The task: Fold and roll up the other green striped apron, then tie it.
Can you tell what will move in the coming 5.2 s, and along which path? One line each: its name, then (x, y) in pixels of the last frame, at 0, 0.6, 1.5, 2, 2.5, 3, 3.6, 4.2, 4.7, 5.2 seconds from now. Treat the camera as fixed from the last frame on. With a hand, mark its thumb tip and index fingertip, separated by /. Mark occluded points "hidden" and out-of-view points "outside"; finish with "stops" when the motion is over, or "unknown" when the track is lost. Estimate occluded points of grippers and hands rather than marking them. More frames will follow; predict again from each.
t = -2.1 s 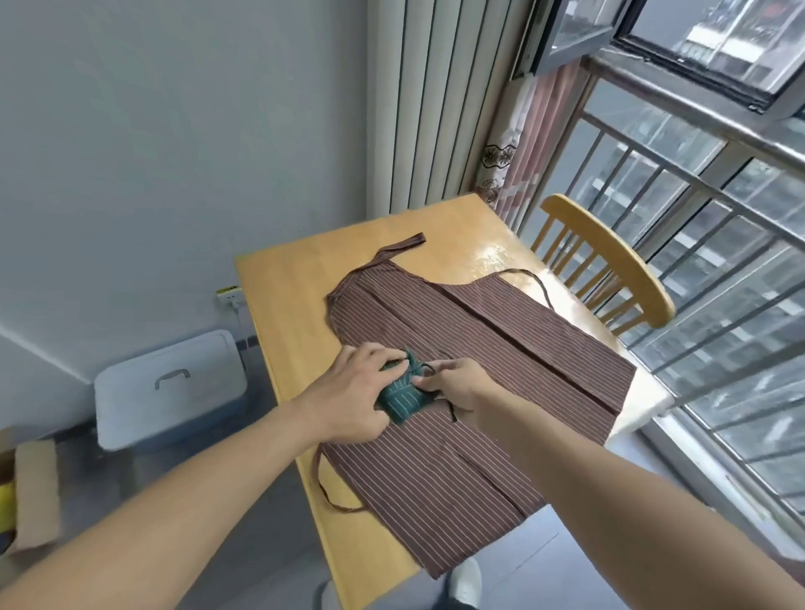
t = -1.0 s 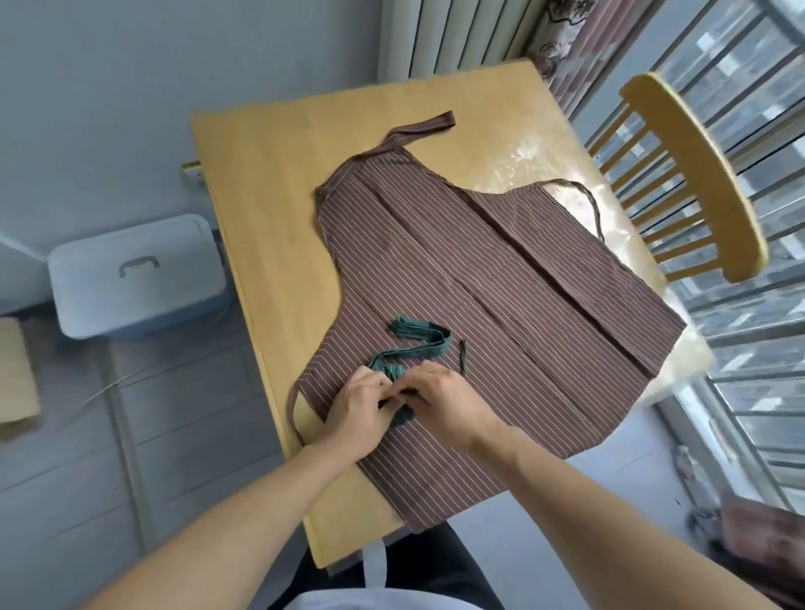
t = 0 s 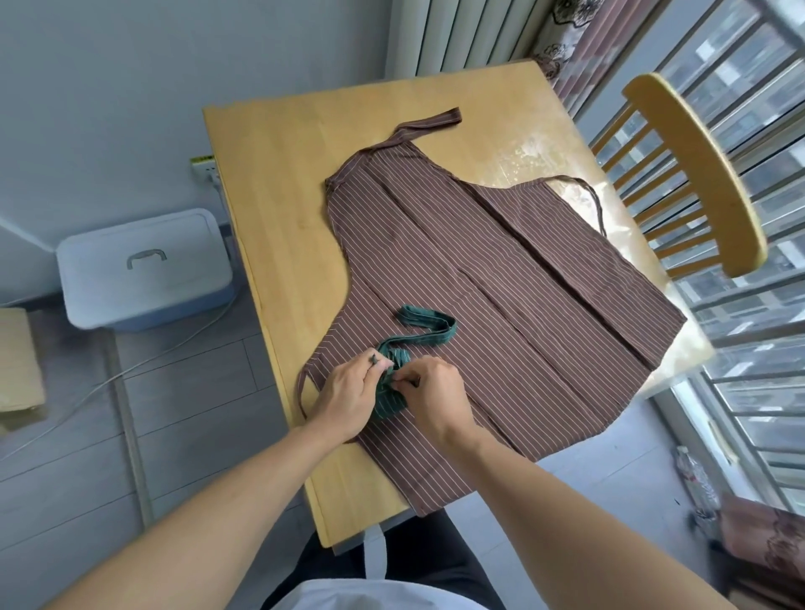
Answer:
green striped apron: (390, 384) (395, 386) (395, 388) (404, 382) (407, 385) (408, 385) (406, 388) (401, 391) stops
left hand: (379, 359)/(387, 369) (376, 368)/(384, 388) (377, 359)/(395, 378) (405, 372)/(410, 370) (403, 373)/(406, 386) (405, 361)/(408, 371) (402, 365)/(402, 380) (413, 369)/(405, 376) (401, 371)/(398, 371) (400, 375)/(401, 370)
right hand: (398, 379)/(396, 373) (412, 380)/(425, 375) (433, 363)/(432, 378) (422, 377)/(428, 371) (411, 365)/(402, 356) (430, 357)/(422, 349) (420, 379)/(414, 372) (409, 375)/(413, 372) (411, 371)/(409, 369) (410, 372)/(402, 362)

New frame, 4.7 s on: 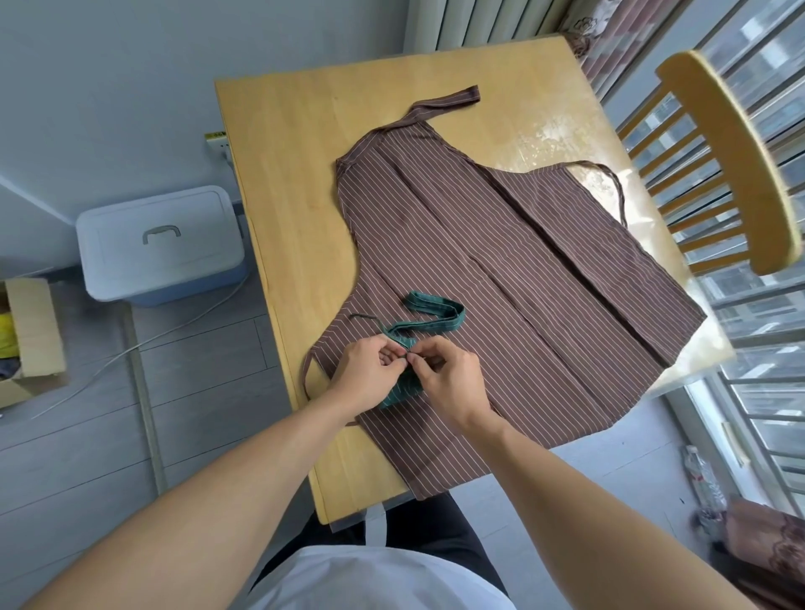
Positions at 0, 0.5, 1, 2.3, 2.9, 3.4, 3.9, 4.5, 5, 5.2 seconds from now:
green striped apron: (402, 380) (401, 380) (398, 373) (401, 366) (399, 363) (395, 377) (397, 378) (390, 375) (463, 359) (553, 404)
left hand: (404, 357)/(401, 356) (403, 361)/(404, 356) (396, 365)/(390, 354) (402, 382)/(396, 374) (392, 382)/(388, 384) (384, 380)/(356, 404) (375, 377)/(349, 399) (389, 382)/(367, 365) (473, 391)/(471, 346) (554, 443)/(562, 380)
right hand: (414, 358)/(412, 355) (413, 358)/(406, 348) (410, 371)/(403, 359) (406, 378)/(405, 381) (404, 367)/(401, 368) (433, 364)/(426, 367) (444, 366)/(442, 376) (392, 364)/(408, 361) (489, 343)/(478, 342) (594, 393)/(563, 378)

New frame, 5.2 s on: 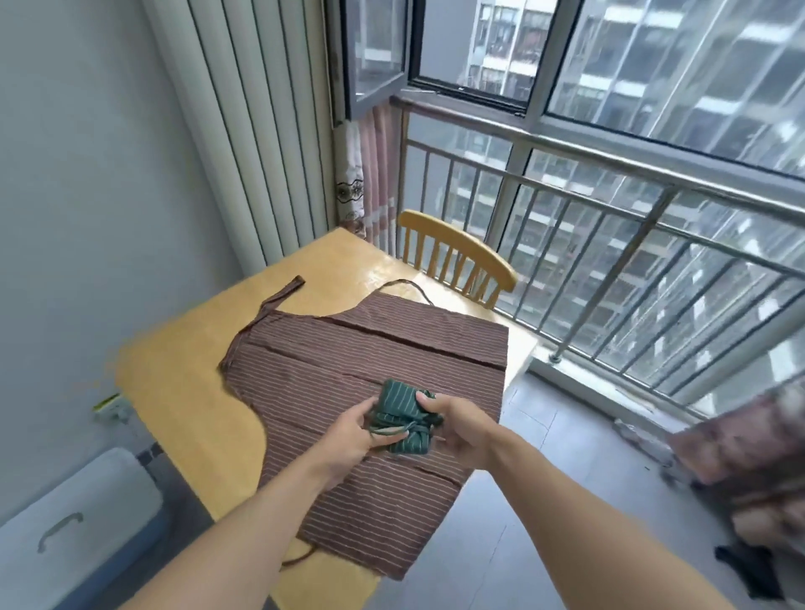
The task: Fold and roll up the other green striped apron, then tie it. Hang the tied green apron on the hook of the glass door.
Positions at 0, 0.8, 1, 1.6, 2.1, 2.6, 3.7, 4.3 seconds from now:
green striped apron: (404, 419) outside outside outside hidden hidden hidden hidden
left hand: (409, 437)/(403, 404) outside outside unknown
right hand: (418, 398)/(406, 403) outside outside unknown

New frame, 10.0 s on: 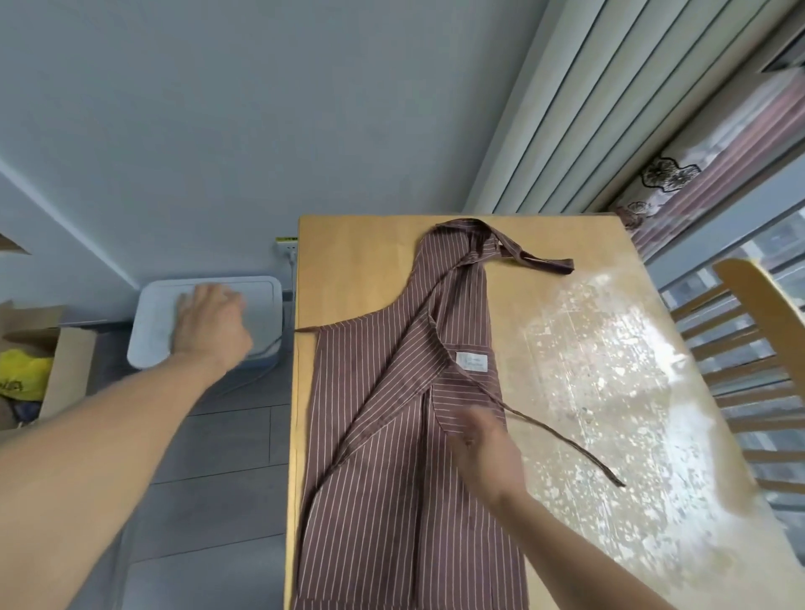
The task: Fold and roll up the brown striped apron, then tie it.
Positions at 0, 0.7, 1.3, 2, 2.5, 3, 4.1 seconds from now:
brown striped apron: (402, 434) (412, 411) (408, 412) (409, 438) (416, 482) (410, 435) (401, 448)
left hand: (238, 334)/(235, 318) (337, 296)/(361, 317) (354, 395)/(330, 412) (360, 512)/(348, 496) (345, 573)/(319, 547) (353, 378)/(342, 384) (341, 422)/(308, 424)
right hand: (454, 433)/(450, 412) (432, 368)/(428, 342) (469, 442)/(492, 453) (492, 562)/(512, 558) outside (488, 327)/(483, 329) (441, 369)/(441, 347)

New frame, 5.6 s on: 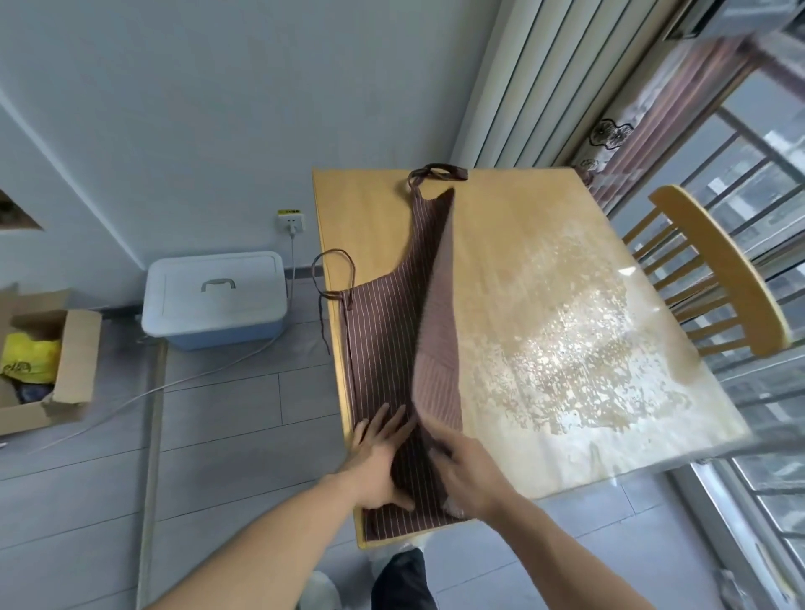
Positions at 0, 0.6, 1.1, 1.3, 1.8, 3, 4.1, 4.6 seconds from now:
brown striped apron: (402, 365) (389, 358) (385, 338) (385, 333) (385, 344) (425, 432) (438, 386) (443, 362)
left hand: (410, 504)/(415, 415) (356, 374)/(350, 358) (331, 284)/(318, 294) (293, 277)/(298, 277) (290, 320)/(276, 299) (396, 464)/(393, 486) (432, 369)/(406, 369) (425, 335)/(404, 345)
right hand: (436, 447)/(413, 404) (403, 435)/(396, 406) (401, 417)/(383, 352) (401, 415)/(384, 351) (403, 416)/(383, 349) (441, 391)/(442, 394) (475, 308)/(473, 318) (429, 431)/(427, 405)

